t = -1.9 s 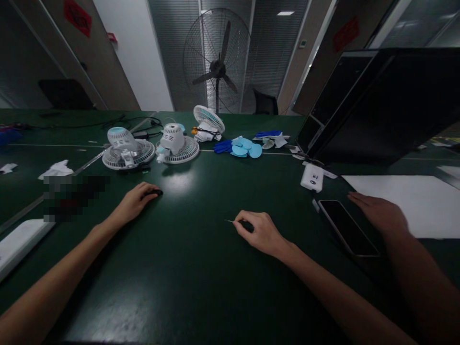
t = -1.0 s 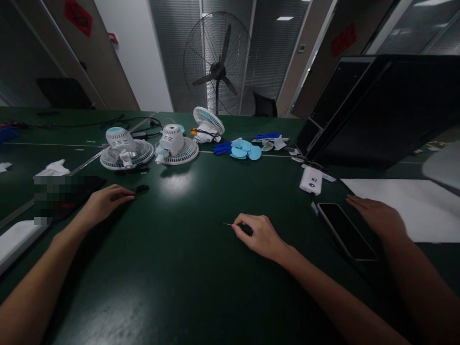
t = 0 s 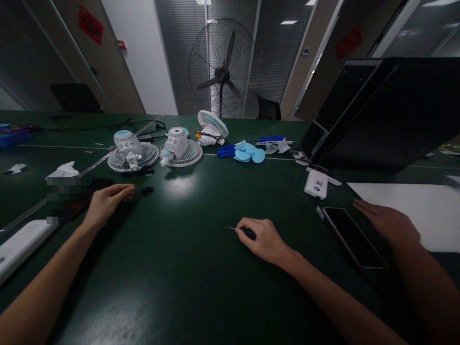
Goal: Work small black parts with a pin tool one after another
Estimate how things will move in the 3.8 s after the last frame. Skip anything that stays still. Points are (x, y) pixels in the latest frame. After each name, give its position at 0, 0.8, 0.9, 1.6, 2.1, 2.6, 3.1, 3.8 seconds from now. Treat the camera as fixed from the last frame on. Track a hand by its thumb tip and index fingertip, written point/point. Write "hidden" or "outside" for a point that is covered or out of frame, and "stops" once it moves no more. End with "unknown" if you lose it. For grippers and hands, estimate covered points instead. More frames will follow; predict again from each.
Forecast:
left hand: (135, 190)/(134, 187) (137, 193)/(136, 189) (136, 193)/(135, 189) (145, 192)/(143, 187) (148, 191)/(146, 188) stops

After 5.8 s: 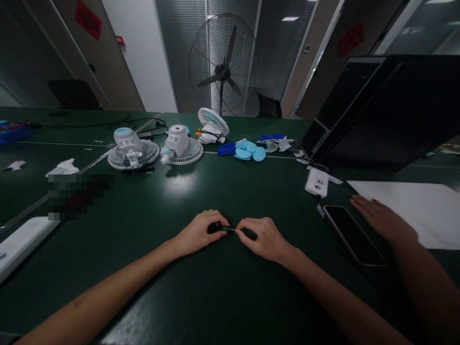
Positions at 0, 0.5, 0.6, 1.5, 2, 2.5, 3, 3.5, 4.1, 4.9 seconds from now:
black-handled pin tool: (246, 232) (246, 231) (246, 231) (243, 231) (249, 221) (257, 214) stops
small black plastic part: (218, 227) (216, 227) (216, 227) (219, 227) (217, 226) (236, 241) (183, 190) (161, 184) stops
left hand: (225, 234)/(229, 229) (224, 233)/(227, 229) (226, 234)/(227, 229) (229, 235)/(227, 230) (228, 235)/(231, 220) (235, 250)/(240, 249) (187, 193)/(187, 190) (152, 181)/(152, 178) (150, 183)/(150, 181) (153, 179)/(152, 175)
right hand: (239, 232)/(237, 234) (239, 231)/(237, 233) (239, 232)/(237, 233) (236, 232)/(234, 232) (242, 219)/(241, 220) (249, 209)/(249, 215) (250, 211)/(247, 214) stops

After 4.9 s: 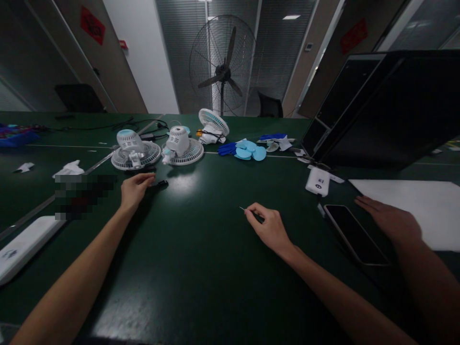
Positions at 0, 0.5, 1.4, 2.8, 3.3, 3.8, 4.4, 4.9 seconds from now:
black-handled pin tool: (256, 216) (255, 216) (255, 216) (253, 218) (247, 230) (247, 230) stops
small black plastic part: (162, 184) (162, 184) (163, 183) (178, 192) (215, 225) stops
left hand: (154, 179)/(154, 175) (156, 181)/(153, 177) (162, 183)/(161, 180) (183, 194)/(184, 192) (223, 231)/(226, 229) stops
right hand: (248, 213)/(245, 215) (247, 213)/(245, 216) (247, 213)/(244, 217) (245, 215)/(243, 218) (239, 230)/(237, 232) stops

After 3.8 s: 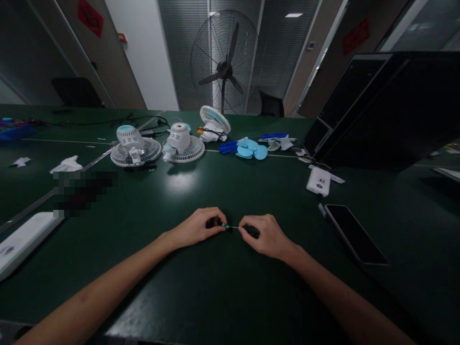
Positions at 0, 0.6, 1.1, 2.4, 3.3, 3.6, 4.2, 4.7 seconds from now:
small black plastic part: (217, 223) (217, 223) (216, 223) (217, 224) (219, 225) (212, 213) (149, 180) (149, 180)
left hand: (225, 230)/(227, 226) (225, 231)/(228, 226) (225, 230)/(227, 226) (225, 232)/(227, 225) (224, 232)/(231, 223) (211, 214)/(220, 211) (150, 182)/(150, 176) (144, 186)/(137, 186)

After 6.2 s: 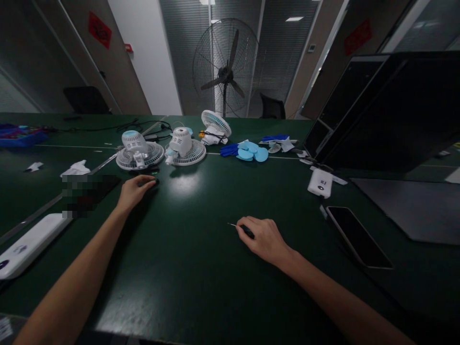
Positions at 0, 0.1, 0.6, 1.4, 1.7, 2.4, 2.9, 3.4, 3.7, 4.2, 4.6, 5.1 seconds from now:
small black plastic part: (153, 182) (153, 182) (153, 182) (152, 182) (166, 188) (216, 228) (216, 227) (217, 228) (218, 229) (217, 230) (200, 205) (146, 179)
left hand: (155, 183)/(153, 179) (156, 183)/(154, 180) (154, 181)/(152, 180) (153, 182)/(151, 180) (169, 187)/(168, 186) (223, 235)/(227, 229) (224, 235)/(228, 229) (225, 236)/(228, 231) (226, 238)/(228, 232) (222, 240)/(228, 232) (200, 207)/(205, 204) (145, 184)/(144, 180)

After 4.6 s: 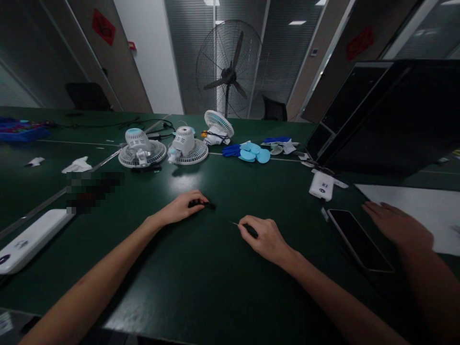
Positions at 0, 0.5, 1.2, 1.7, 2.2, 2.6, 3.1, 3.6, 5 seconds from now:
small black plastic part: (203, 204) (149, 177) (151, 176) (151, 176) (151, 176) (151, 176) (154, 177) (154, 178) (221, 226)
left hand: (203, 206)/(208, 204) (148, 182)/(146, 178) (145, 185)/(142, 185) (153, 177)/(150, 177) (151, 176)/(148, 177) (152, 178)/(150, 178) (156, 176)/(151, 177) (153, 177)/(151, 178) (232, 235)/(230, 235)

